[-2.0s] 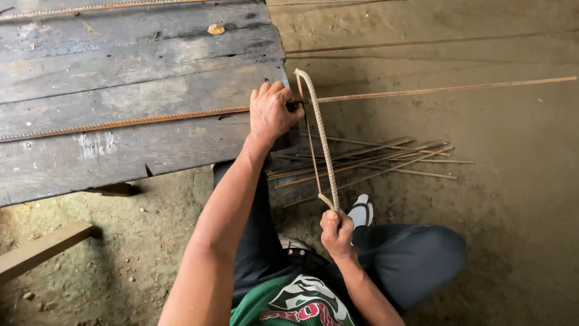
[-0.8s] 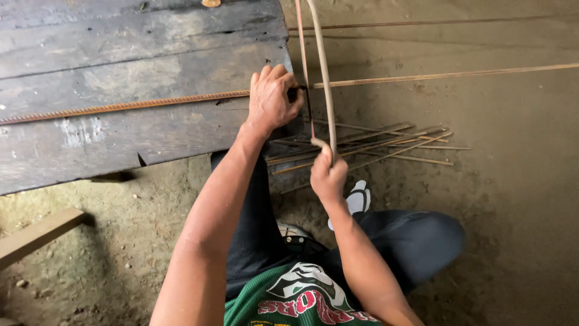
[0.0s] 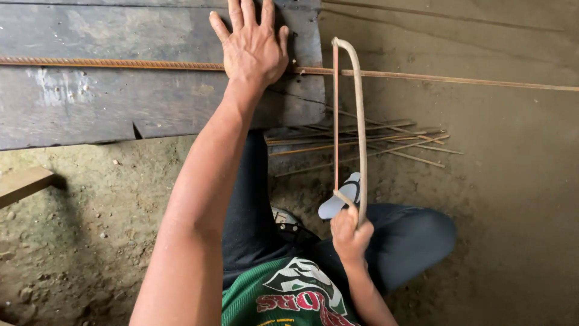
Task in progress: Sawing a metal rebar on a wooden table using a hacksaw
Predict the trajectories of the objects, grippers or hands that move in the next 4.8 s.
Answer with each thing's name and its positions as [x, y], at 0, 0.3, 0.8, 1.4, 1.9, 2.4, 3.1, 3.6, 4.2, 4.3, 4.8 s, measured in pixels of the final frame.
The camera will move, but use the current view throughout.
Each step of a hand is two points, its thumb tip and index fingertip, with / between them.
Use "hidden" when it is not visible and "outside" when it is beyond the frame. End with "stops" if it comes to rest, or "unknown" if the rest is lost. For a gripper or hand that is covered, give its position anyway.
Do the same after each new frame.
hacksaw with bent rebar frame: [360, 131] [361, 52] [358, 144] [346, 127] [357, 7] [348, 100] [354, 134] [357, 98] [360, 44] [358, 75] [360, 26]
right hand: [344, 206]/[341, 203] [346, 132]/[332, 128] [346, 222]/[346, 232] [335, 203]/[330, 213] [344, 88]/[330, 108] [339, 163]/[332, 182] [345, 206]/[346, 213] [341, 174]/[329, 187] [345, 119]/[331, 147] [341, 150]/[335, 180] [348, 95]/[337, 127]

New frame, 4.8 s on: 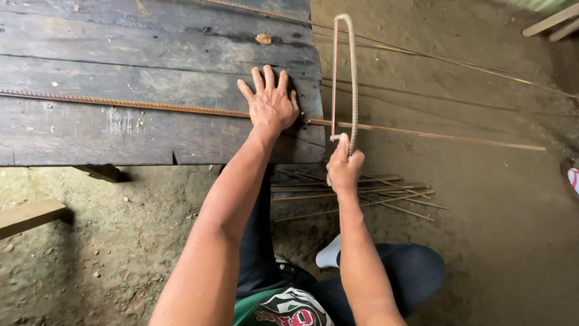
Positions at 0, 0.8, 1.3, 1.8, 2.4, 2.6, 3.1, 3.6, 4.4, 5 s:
hacksaw with bent rebar frame: [353, 88] [355, 94] [358, 119] [356, 184] [353, 85] [361, 89] [359, 99] [348, 178] [344, 156] [344, 189]
left hand: [290, 91]/[280, 72] [290, 91]/[280, 73] [290, 92]/[280, 73] [289, 90]/[280, 72] [296, 94]/[284, 85] [309, 118]/[301, 101] [312, 111]/[308, 87] [307, 116]/[308, 89] stops
right hand: [345, 136]/[337, 161] [345, 155]/[343, 173] [346, 181]/[335, 182] [344, 242]/[342, 267] [346, 145]/[335, 170] [352, 144]/[335, 168] [350, 151]/[331, 173] [342, 237]/[337, 258] [337, 214]/[322, 221] [333, 248]/[331, 256]

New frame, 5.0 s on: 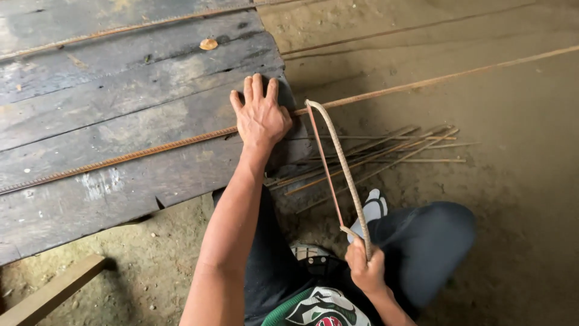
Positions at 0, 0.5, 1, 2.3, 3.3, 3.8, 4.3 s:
hacksaw with bent rebar frame: [346, 172] [329, 109] [325, 80] [327, 98] [316, 66] [327, 80] [351, 155]
right hand: [351, 237]/[350, 246] [337, 180]/[322, 175] [327, 137]/[330, 162] [337, 161]/[332, 192] [323, 120]/[320, 151] [333, 138]/[327, 170] [356, 218]/[358, 214]

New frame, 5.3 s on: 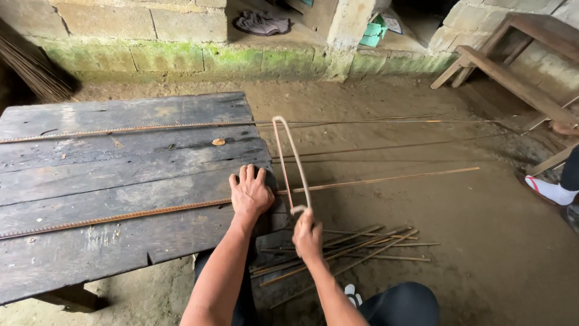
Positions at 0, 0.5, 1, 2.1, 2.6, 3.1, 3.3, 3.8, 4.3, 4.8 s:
hacksaw with bent rebar frame: [297, 163] [311, 204] [321, 231] [300, 163] [323, 229] [308, 212] [316, 228] [307, 216] [292, 163] [304, 204]
right hand: [305, 214]/[294, 222] [323, 262]/[324, 266] [330, 285]/[333, 282] [303, 205]/[295, 227] [325, 295]/[329, 310] [314, 265]/[307, 279] [326, 282]/[324, 304] [317, 267]/[307, 270] [297, 204]/[290, 210] [315, 255]/[306, 256]

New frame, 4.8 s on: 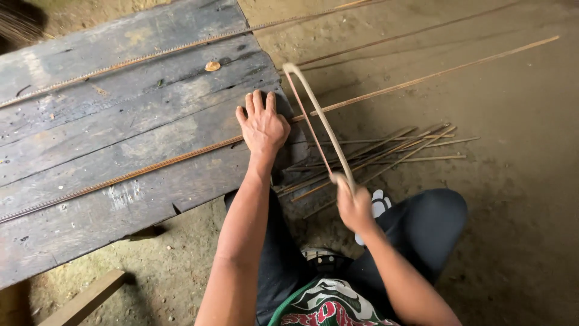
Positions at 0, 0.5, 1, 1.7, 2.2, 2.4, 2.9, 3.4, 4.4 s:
hacksaw with bent rebar frame: [326, 125] [343, 160] [312, 86] [309, 81] [320, 91] [312, 77] [322, 106] [349, 160] [306, 77]
right hand: [342, 179]/[332, 180] [356, 223]/[350, 223] [324, 144]/[313, 156] [322, 142]/[316, 159] [331, 153]/[322, 167] [319, 134]/[315, 158] [332, 174]/[340, 187] [357, 227]/[359, 243] [320, 125]/[314, 147]

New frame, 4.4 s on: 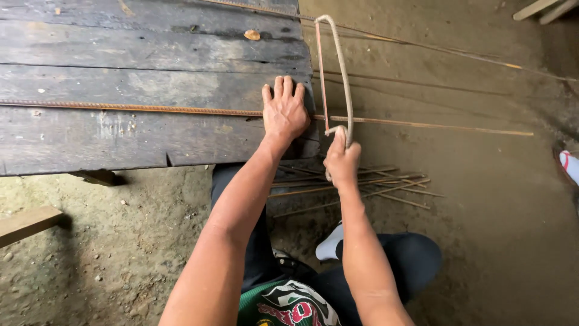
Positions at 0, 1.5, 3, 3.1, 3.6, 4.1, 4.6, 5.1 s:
hacksaw with bent rebar frame: [345, 83] [344, 80] [345, 104] [351, 90] [345, 149] [344, 159] [350, 101] [352, 82]
right hand: [341, 133]/[325, 151] [335, 128]/[329, 127] [340, 163]/[331, 162] [345, 135]/[335, 134] [343, 205]/[333, 202] [342, 216]/[330, 213] [344, 160]/[333, 158] [343, 141]/[330, 141]

